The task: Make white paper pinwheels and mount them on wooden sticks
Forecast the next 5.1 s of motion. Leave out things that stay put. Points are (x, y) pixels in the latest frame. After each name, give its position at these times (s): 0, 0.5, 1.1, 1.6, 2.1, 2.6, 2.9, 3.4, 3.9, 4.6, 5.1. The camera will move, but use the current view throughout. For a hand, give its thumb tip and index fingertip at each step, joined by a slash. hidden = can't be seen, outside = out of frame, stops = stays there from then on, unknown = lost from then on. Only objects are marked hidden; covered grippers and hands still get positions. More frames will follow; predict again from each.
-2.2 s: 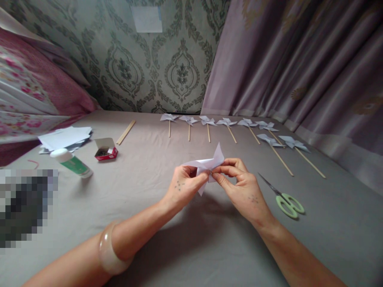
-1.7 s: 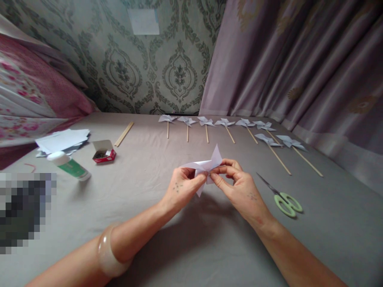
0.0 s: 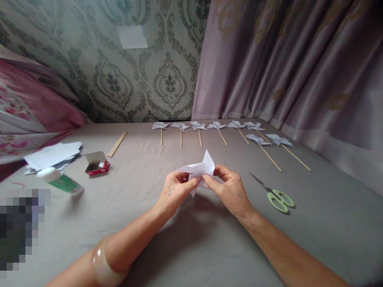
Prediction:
white paper pinwheel: (200, 171) (201, 174) (198, 178) (195, 180) (197, 176) (198, 178) (200, 180) (205, 172) (206, 174) (203, 175) (201, 175)
wooden stick: (119, 144) (119, 144) (119, 144) (119, 144) (119, 144) (119, 144) (119, 144) (119, 144) (119, 144) (119, 144) (128, 157)
left hand: (204, 178)/(206, 175) (205, 178)/(204, 174) (200, 182)/(199, 179) (199, 183)/(195, 183) (198, 180)/(198, 177) (198, 183)/(199, 178) (199, 186)/(200, 180) (155, 172)/(158, 173) (128, 190)/(134, 190) (131, 146)/(130, 145) unknown
right hand: (204, 175)/(203, 174) (203, 176)/(200, 175) (199, 179)/(197, 179) (198, 181)/(196, 181) (199, 177)/(196, 177) (198, 181)/(197, 176) (197, 183)/(198, 178) (204, 177)/(206, 173) (205, 179)/(207, 173) (202, 179)/(205, 176) (201, 176)/(202, 175)

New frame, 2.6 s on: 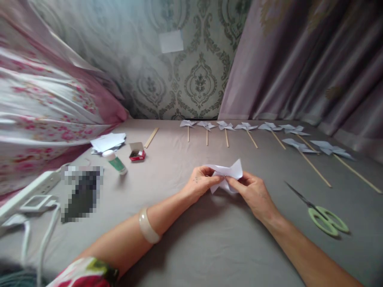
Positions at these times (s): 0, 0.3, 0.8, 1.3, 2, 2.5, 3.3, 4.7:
white paper pinwheel: (226, 175) (226, 178) (232, 171) (232, 173) (230, 173) (228, 173) (230, 171) (248, 121)
wooden stick: (153, 138) (153, 138) (153, 138) (153, 138) (153, 138) (159, 149) (174, 172) (216, 138)
left hand: (226, 179)/(226, 175) (226, 183)/(227, 177) (185, 164)/(186, 165) (162, 175)/(166, 176) (163, 139)/(162, 138) unknown
right hand: (225, 177)/(223, 173) (224, 180)/(224, 176) (231, 175)/(232, 172) (232, 177)/(233, 172) (229, 176)/(232, 175) (229, 173)/(229, 173) (231, 172)/(229, 172) (248, 115)/(247, 116)

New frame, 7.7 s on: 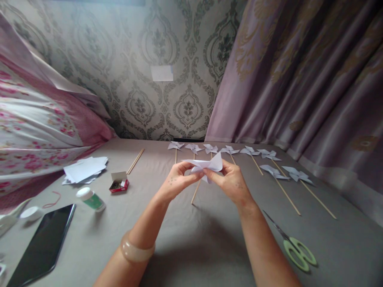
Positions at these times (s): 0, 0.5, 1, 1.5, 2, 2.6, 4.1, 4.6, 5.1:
white paper pinwheel: (205, 167) (204, 167) (202, 169) (206, 170) (209, 160) (206, 150) (207, 152) (207, 152) (210, 153)
wooden stick: (197, 187) (200, 186) (204, 186) (206, 185) (203, 184) (204, 176) (204, 178) stops
left hand: (206, 174)/(206, 167) (203, 174)/(204, 169) (198, 176)/(199, 175) (205, 177)/(202, 178) (204, 194)/(203, 191) (209, 188)/(208, 188) (209, 191)/(209, 191) stops
right hand: (204, 170)/(204, 167) (202, 169)/(204, 171) (199, 170)/(207, 175) (202, 171)/(210, 176) (210, 163)/(211, 163) (227, 157)/(224, 151) (219, 177)/(212, 168) (220, 189)/(211, 187) (225, 177)/(217, 170)

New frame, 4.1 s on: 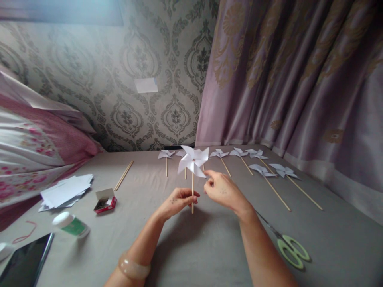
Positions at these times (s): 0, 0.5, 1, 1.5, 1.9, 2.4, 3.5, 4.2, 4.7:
white paper pinwheel: (193, 160) (194, 160) (197, 160) (182, 159) (179, 162) (217, 162) (242, 168) stops
wooden stick: (193, 187) (194, 188) (195, 188) (189, 185) (187, 182) (228, 186) (253, 186) stops
left hand: (199, 199)/(200, 199) (200, 200)/(202, 200) (201, 200)/(201, 200) (198, 192)/(199, 193) (199, 193)/(198, 192) (209, 201)/(207, 200) (208, 203)/(207, 202) stops
right hand: (208, 184)/(201, 175) (210, 196)/(201, 195) (215, 183)/(206, 176) (193, 198)/(194, 204) (193, 199)/(194, 203) (234, 202)/(233, 203) (254, 198)/(258, 196) unknown

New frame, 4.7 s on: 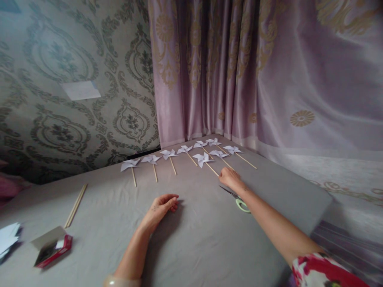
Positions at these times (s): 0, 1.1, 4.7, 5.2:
white paper square: (7, 238) (7, 238) (7, 238) outside
left hand: (179, 198)/(179, 198) (179, 198)/(179, 198) outside outside
right hand: (221, 177)/(221, 177) (194, 194)/(195, 197) unknown

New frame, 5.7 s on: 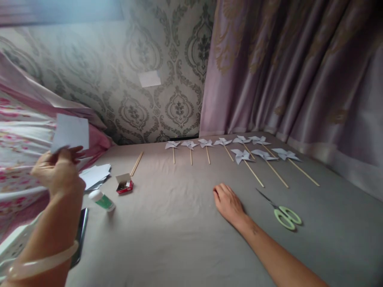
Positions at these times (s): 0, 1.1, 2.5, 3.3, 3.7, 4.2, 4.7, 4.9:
white paper square: (71, 134) (204, 182) (204, 186) (204, 189) (190, 173) (201, 172) (203, 174) (205, 174)
green-handled scissors: (280, 211) (280, 211) (280, 211) (279, 212) (263, 208) (224, 173) (225, 178) (224, 179)
left hand: (78, 147)/(81, 147) (186, 186)/(193, 182) (199, 192)/(197, 197) (198, 194)/(196, 201) (186, 181)/(184, 186) (195, 178)/(194, 183) (206, 182)/(202, 181) (209, 184)/(206, 189)
right hand: (216, 192)/(213, 194) (225, 179)/(218, 184) (240, 199)/(239, 201) (279, 218)/(296, 223) (265, 218)/(266, 222) (211, 176)/(219, 179) stops

